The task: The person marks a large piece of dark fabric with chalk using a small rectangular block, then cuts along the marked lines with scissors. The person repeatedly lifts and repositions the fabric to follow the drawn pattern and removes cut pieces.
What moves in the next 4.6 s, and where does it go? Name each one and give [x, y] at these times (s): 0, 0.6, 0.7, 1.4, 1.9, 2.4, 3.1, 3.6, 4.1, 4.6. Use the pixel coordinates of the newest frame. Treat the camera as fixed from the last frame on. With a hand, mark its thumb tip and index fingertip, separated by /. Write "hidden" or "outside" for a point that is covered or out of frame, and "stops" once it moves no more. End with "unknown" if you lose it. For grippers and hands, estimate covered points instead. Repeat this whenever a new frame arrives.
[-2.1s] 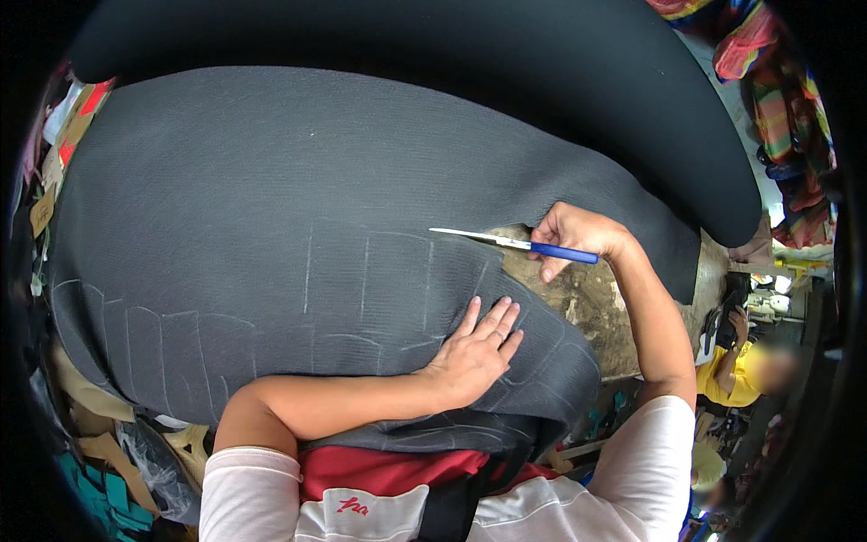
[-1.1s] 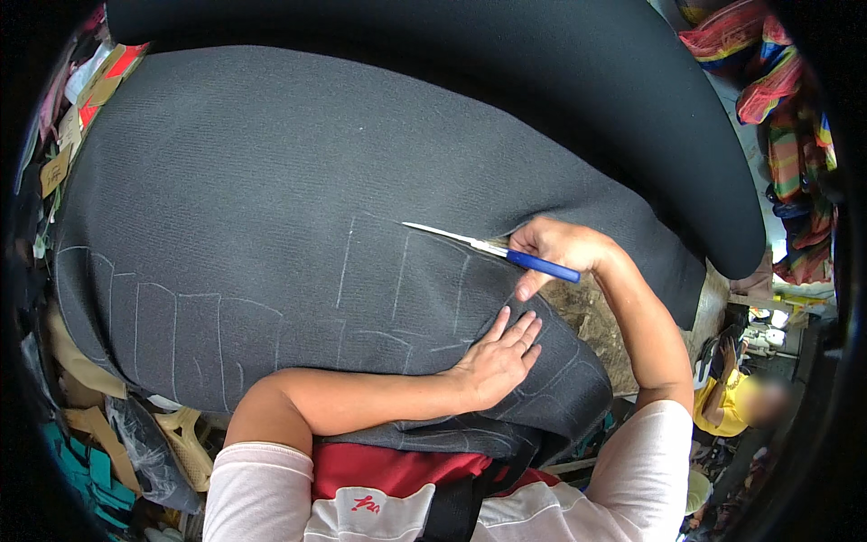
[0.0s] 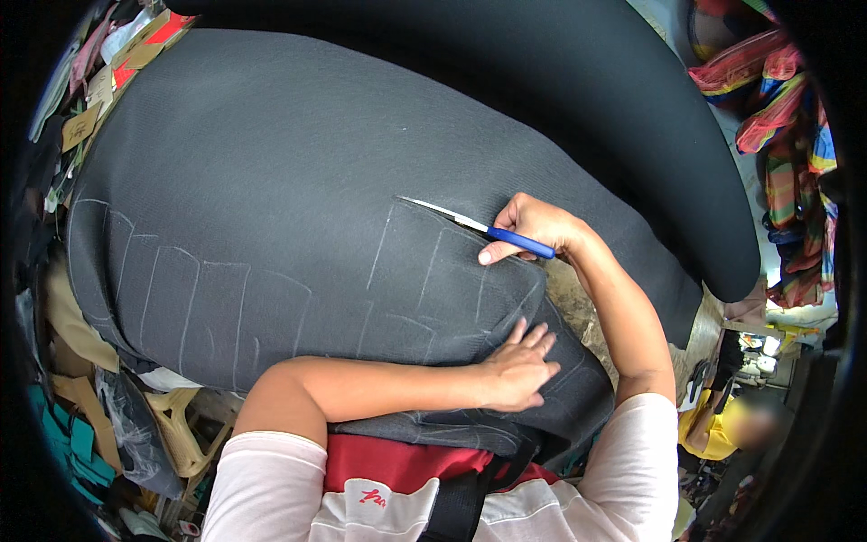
blue-handled scissors: [484, 229] [470, 212] [461, 206] [447, 174] [437, 168] [452, 165] [433, 176] [421, 191] [413, 212] [416, 220]
chalk-marked dark fabric piece: [379, 328] [366, 324] [367, 319] [365, 331] [374, 334] [381, 336] [386, 337] [383, 339] [388, 342] [394, 337]
left hand: [534, 400]/[551, 364] [500, 343]/[515, 294] [500, 344]/[515, 295] [502, 352]/[517, 303] [505, 356]/[521, 306] [506, 355]/[522, 308] [509, 354]/[527, 309] stops
right hand: [479, 262]/[512, 252] [483, 243]/[490, 240] [478, 238]/[487, 234] [484, 192]/[484, 171] [480, 176]/[477, 145] [499, 170]/[484, 143] [472, 176]/[462, 148] [479, 188]/[454, 144] [465, 214]/[440, 165] [453, 219]/[440, 181]

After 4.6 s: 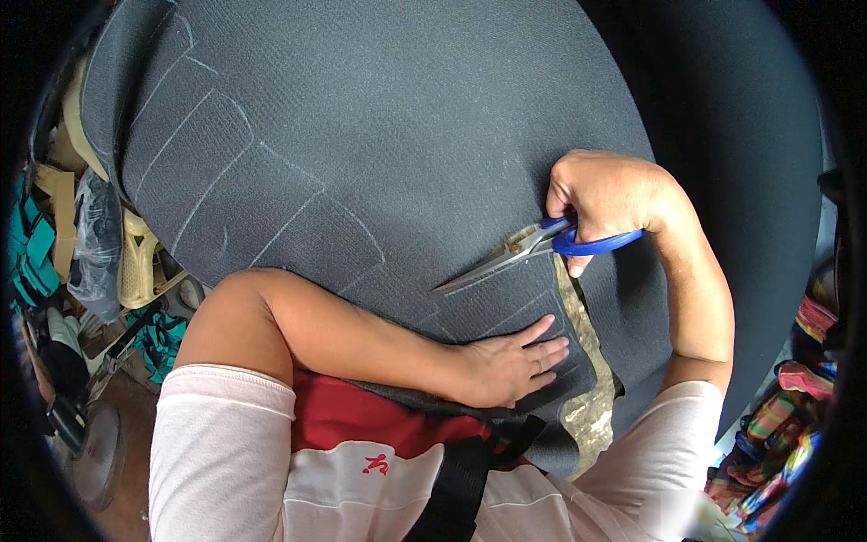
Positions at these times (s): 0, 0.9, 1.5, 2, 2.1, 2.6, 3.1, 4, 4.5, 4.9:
blue-handled scissors: [536, 244] [481, 298] [475, 319] [476, 331] [470, 324] [451, 301] [428, 270] [402, 237] [396, 238] [349, 197]
chalk-marked dark fabric piece: [420, 314] [378, 337] [356, 325] [359, 326] [360, 327] [362, 330] [357, 327] [360, 331] [369, 330] [376, 318]
left hand: [514, 404]/[552, 375] [368, 258]/[309, 172] [371, 249]/[303, 171] [375, 258]/[308, 177] [376, 260]/[310, 176] [378, 260]/[300, 175] [383, 263]/[303, 174] [384, 269]/[341, 200] [380, 269]/[359, 211] [380, 269]/[361, 214]
right hand: [572, 274]/[586, 228] [454, 369]/[512, 302] [449, 352]/[488, 344] [442, 396]/[484, 341] [437, 388]/[477, 340] [416, 362]/[462, 327] [393, 329]/[450, 315] [376, 289]/[432, 285] [374, 300]/[420, 290] [321, 259]/[383, 253]

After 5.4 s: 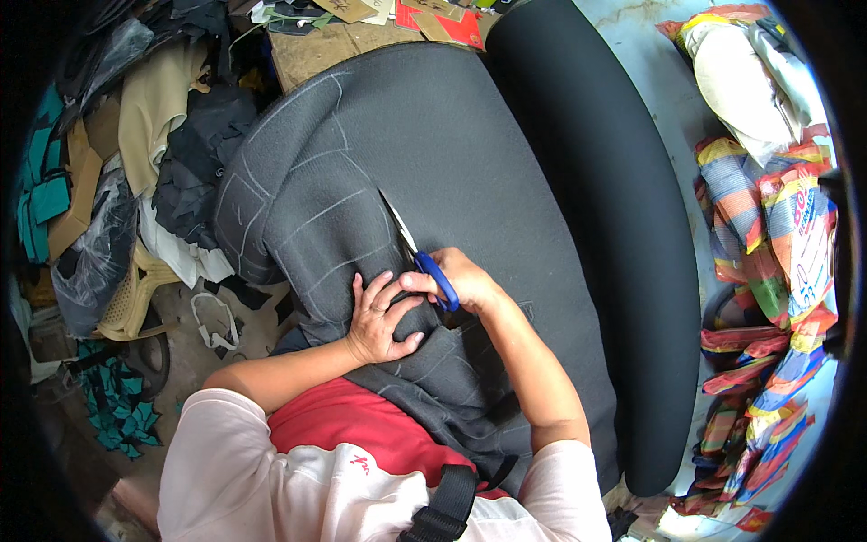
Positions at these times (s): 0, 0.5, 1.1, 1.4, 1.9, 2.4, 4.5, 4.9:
blue-handled scissors: [416, 253] [407, 236] [394, 209] [397, 211] [397, 192] [387, 172] [574, 356] [572, 387]
chalk-marked dark fabric piece: [420, 366] [421, 364] [376, 322] [370, 317] [371, 312] [359, 326] hidden hidden
left hand: [420, 336]/[414, 299] [419, 338]/[416, 305] [347, 209]/[320, 161] [318, 107]/[302, 85] [336, 107]/[340, 85] [334, 115]/[339, 99] unknown
right hand: [401, 281]/[422, 289] [386, 258]/[413, 274] [372, 233]/[404, 243] [373, 236]/[400, 246] [377, 222]/[388, 233] [371, 194]/[376, 208] [573, 377]/[588, 378] [578, 422]/[582, 425]

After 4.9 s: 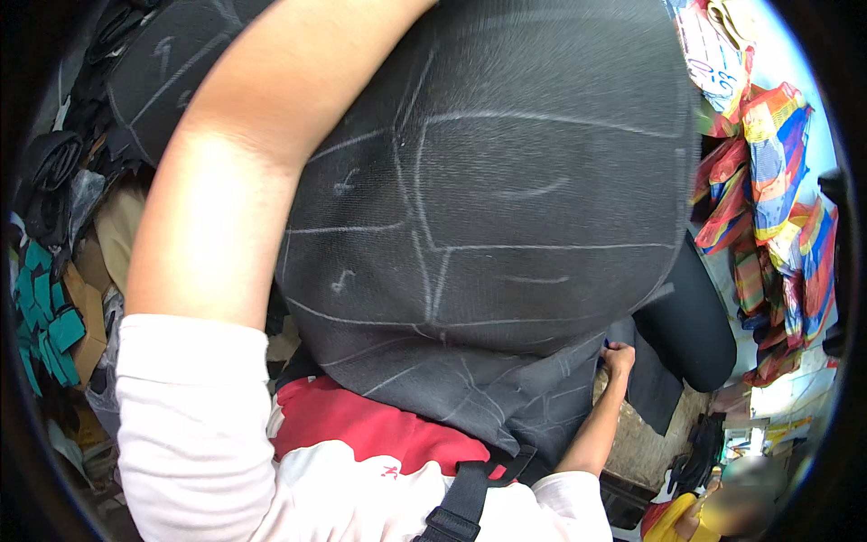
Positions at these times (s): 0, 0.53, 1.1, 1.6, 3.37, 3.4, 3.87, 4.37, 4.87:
blue-handled scissors: [576, 314] [593, 350] [593, 350] [593, 350] [593, 350] [593, 350] [593, 350] hidden hidden
chalk-marked dark fabric piece: hidden [420, 341] [447, 340] [474, 308] [492, 236] [500, 225] [517, 231] [559, 248] [538, 186]
right hand: [601, 345]/[607, 347] [537, 385]/[564, 372] [592, 405]/[604, 380] [753, 356]/[745, 338] [800, 353]/[806, 332] [811, 351]/[820, 333] unknown

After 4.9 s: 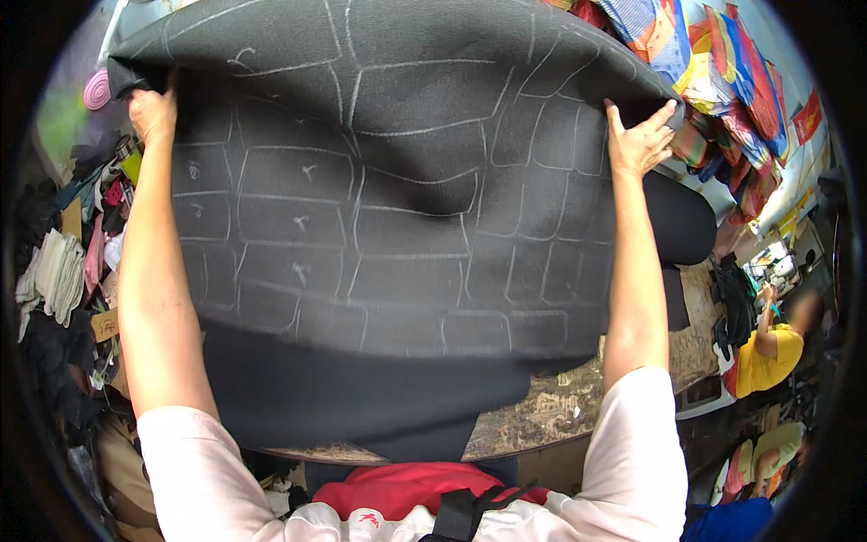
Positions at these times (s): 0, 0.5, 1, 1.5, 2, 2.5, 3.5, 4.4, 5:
chalk-marked dark fabric piece: [400, 224] [388, 282] [399, 311] [404, 288] [406, 339] [381, 392] [343, 350] [325, 322] [315, 329]
left hand: [174, 70]/[145, 100] [212, 372]/[191, 355] [264, 322]/[280, 324] [296, 175]/[286, 184] [234, 338]/[267, 309] [254, 452]/[252, 449] [222, 434]/[196, 422] [202, 368]/[191, 363] [224, 399]/[213, 402]
right hand: [606, 100]/[673, 103] [480, 341]/[485, 317] [442, 331]/[438, 298] [437, 312]/[435, 309] [490, 391]/[483, 384] [409, 277]/[435, 171] [384, 56]/[391, 54] [310, 112]/[348, 63] [329, 113]/[357, 73]

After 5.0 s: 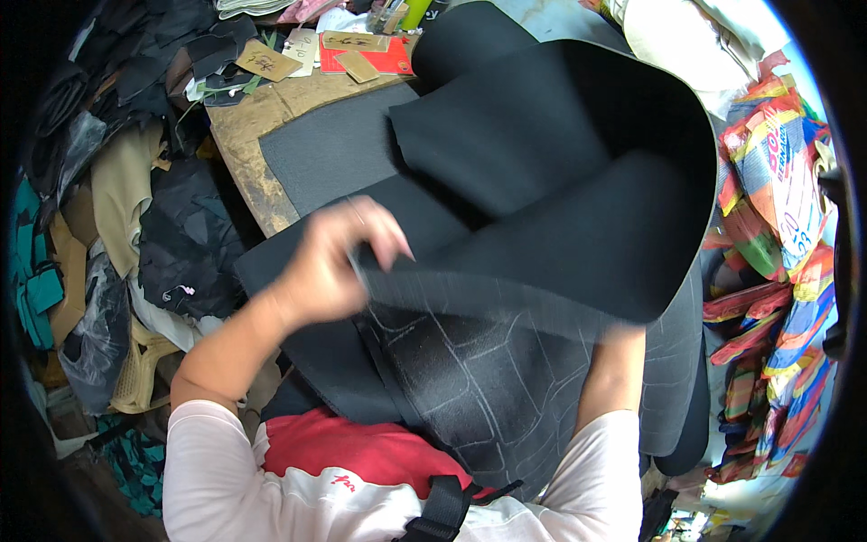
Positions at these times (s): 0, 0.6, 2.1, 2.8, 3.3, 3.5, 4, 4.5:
chalk-marked dark fabric piece: [508, 291] [501, 289] [500, 354] [494, 390] [491, 395] [507, 389] [439, 353] [487, 424]
left hand: [388, 268]/[378, 261] [337, 235]/[294, 193] [501, 278]/[503, 226] [392, 209]/[378, 172] [325, 236]/[351, 225] [316, 197]/[359, 182] [261, 263]/[249, 256] [260, 243]/[277, 218]
right hand: [627, 161]/[663, 162] [628, 256]/[681, 237] [440, 463]/[453, 431] [507, 497]/[518, 490] [527, 466]/[538, 453] [529, 484]/[542, 471] [410, 473]/[418, 457] [545, 493]/[552, 492]

